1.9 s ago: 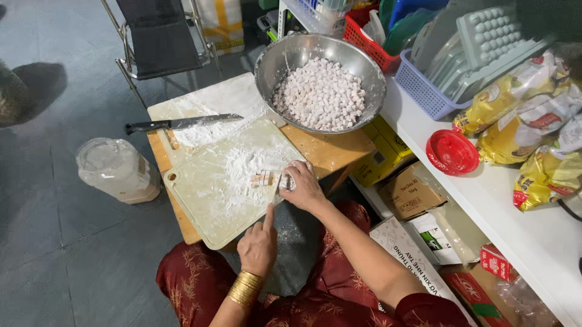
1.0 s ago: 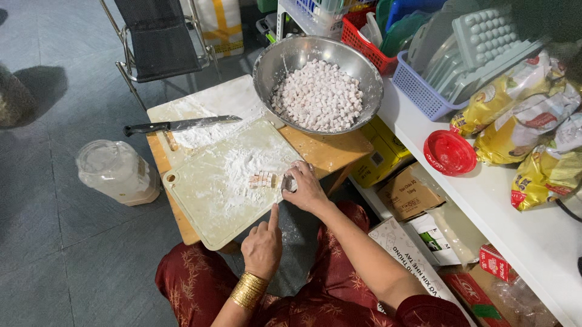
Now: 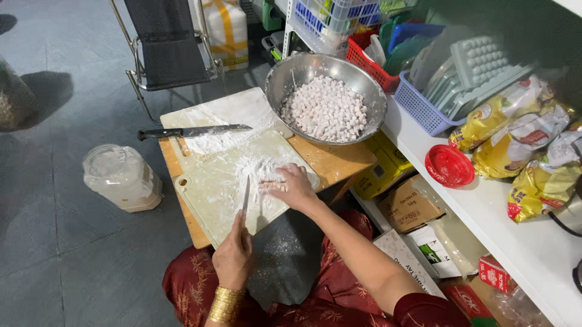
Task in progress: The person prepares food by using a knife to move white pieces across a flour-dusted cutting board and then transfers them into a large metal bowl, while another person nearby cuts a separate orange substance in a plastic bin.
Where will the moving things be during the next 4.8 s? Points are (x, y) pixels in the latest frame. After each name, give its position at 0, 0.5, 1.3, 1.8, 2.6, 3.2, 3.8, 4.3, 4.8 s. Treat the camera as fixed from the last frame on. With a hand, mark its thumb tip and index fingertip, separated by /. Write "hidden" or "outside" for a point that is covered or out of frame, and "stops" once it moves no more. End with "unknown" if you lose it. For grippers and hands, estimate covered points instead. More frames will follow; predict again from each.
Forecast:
left hand: (246, 236)/(239, 216) (244, 237)/(236, 217) (251, 227)/(248, 209) (255, 232)/(252, 212) (255, 228)/(252, 208) (251, 224)/(248, 205) (256, 229)/(249, 208) (250, 227)/(246, 210) (240, 222)/(233, 207)
right hand: (269, 195)/(276, 174) (264, 195)/(266, 173) (284, 180)/(280, 173) (267, 208)/(269, 171) (274, 187)/(280, 166) (278, 206)/(282, 170) (271, 195)/(278, 173) (261, 208)/(271, 169) (281, 188)/(291, 170)

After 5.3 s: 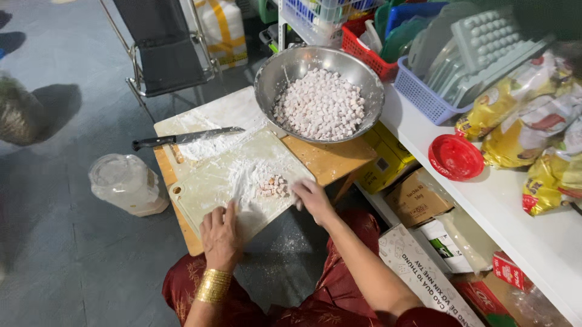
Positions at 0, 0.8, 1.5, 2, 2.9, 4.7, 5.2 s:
handful of floured food cubes: (274, 186) (281, 193) (294, 215) (293, 216) (291, 217) hidden hidden
left hand: (228, 229)/(232, 205) (292, 194)/(283, 176) (294, 194)/(290, 183) (312, 220)/(315, 213) (276, 51)/(280, 51) unknown
right hand: (293, 191)/(291, 196) (289, 204)/(281, 212) (287, 207)/(278, 212) (290, 207)/(281, 210) (287, 205)/(272, 215) (288, 116)/(294, 91) (312, 107)/(314, 91)

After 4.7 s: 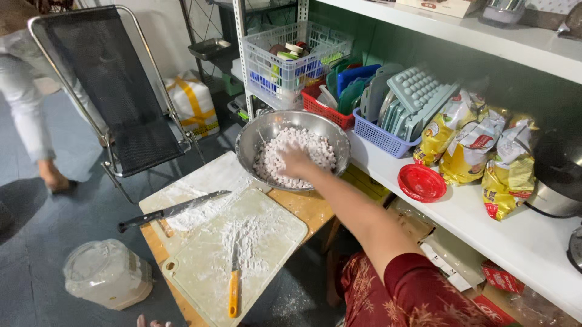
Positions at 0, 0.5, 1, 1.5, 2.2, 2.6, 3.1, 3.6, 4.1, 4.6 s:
small knife with orange handle: (235, 272) (235, 272) (235, 272) (235, 272) (236, 269) (233, 268) (222, 272) (282, 294) (263, 296) (262, 290)
right hand: (274, 179)/(275, 156) (293, 167)/(292, 153) (249, 208)/(238, 198) (276, 237)/(275, 237) (294, 253)/(292, 239) (293, 251)/(292, 235) stops

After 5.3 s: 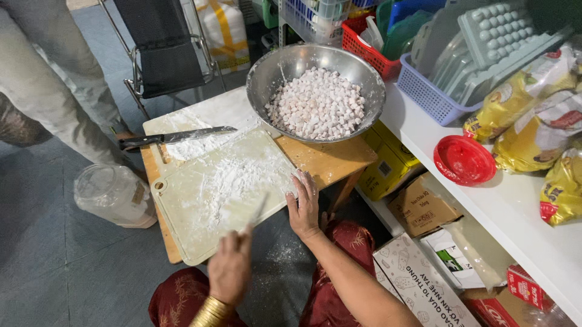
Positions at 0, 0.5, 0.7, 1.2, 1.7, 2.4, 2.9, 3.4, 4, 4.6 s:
small knife with orange handle: (252, 223) (287, 208) (275, 209) (291, 199) (291, 196) (267, 182) (249, 181) (205, 217) (211, 233) (200, 225)
pale green cutting board: (226, 193) (226, 193) (226, 193) (226, 193) (226, 193) (226, 193) (226, 193) (239, 202) (251, 206) (245, 202)
left hand: (241, 252)/(249, 226) (277, 240)/(284, 217) (266, 234)/(272, 213) (283, 231)/(289, 207) (285, 226)/(288, 203) (266, 208)/(266, 195) (255, 206)/(251, 189) (201, 244)/(199, 226) (212, 258)/(205, 242) (202, 250)/(196, 231)
right hand: (291, 197)/(292, 180) (303, 195)/(307, 177) (305, 197)/(308, 178) (306, 194)/(310, 176) (304, 194)/(308, 176) (303, 195)/(308, 177) (293, 193)/(300, 176) (304, 213)/(307, 197) (316, 217)/(324, 198) (314, 214)/(331, 197)

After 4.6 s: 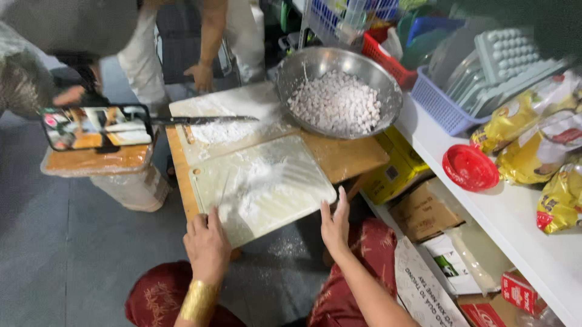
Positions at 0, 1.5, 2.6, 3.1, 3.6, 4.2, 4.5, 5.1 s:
small knife with orange handle: (218, 206) (227, 229) (232, 224) (227, 208) (264, 208) (297, 177) (276, 177) (267, 188)
left hand: (218, 231)/(213, 212) (207, 258)/(219, 233) (215, 275)/(231, 226) (212, 242)/(222, 214) (248, 235)/(261, 212) (294, 203)/(295, 186) (275, 202)/(275, 184) (268, 214)/(267, 196)
right hand: (326, 207)/(342, 193) (293, 187)/(297, 176) (307, 190)/(311, 181) (313, 188)/(315, 181) (323, 186)/(318, 178) (318, 185)/(319, 177) (316, 186)/(318, 179) (308, 189)/(315, 180)

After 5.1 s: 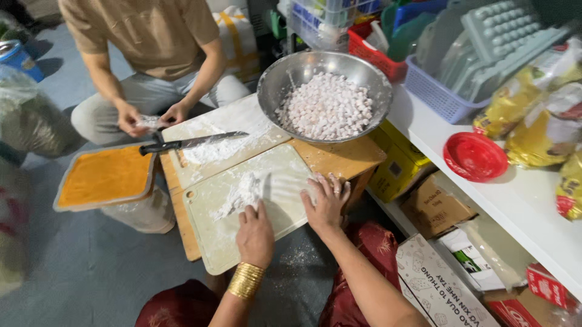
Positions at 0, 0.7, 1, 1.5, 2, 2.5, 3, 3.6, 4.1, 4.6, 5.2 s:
small knife with orange handle: (260, 199) (252, 207) stops
large metal bowl of floured pieces: (325, 96) (325, 96) (325, 96) (325, 96) (325, 96) (325, 96) (325, 96) (325, 96) (319, 103) (330, 122) (325, 130)
left hand: (263, 225)/(261, 207) (205, 224)/(199, 210) (194, 237)/(200, 231) (268, 193)/(256, 177) (222, 196)/(215, 178) (215, 192)/(219, 181) (238, 195)/(244, 175) (228, 185)/(233, 173) (278, 121)/(260, 125) (273, 134)/(267, 132) (266, 139)/(261, 133)
right hand: (301, 195)/(308, 185) (285, 201)/(285, 168) (315, 182)/(320, 187) (249, 198)/(247, 198) (238, 198)/(233, 170) (288, 124)/(289, 105) (303, 137)/(299, 130) (328, 113)/(327, 106) (367, 105)/(380, 111) (385, 118)/(407, 119) (390, 126)/(404, 120)

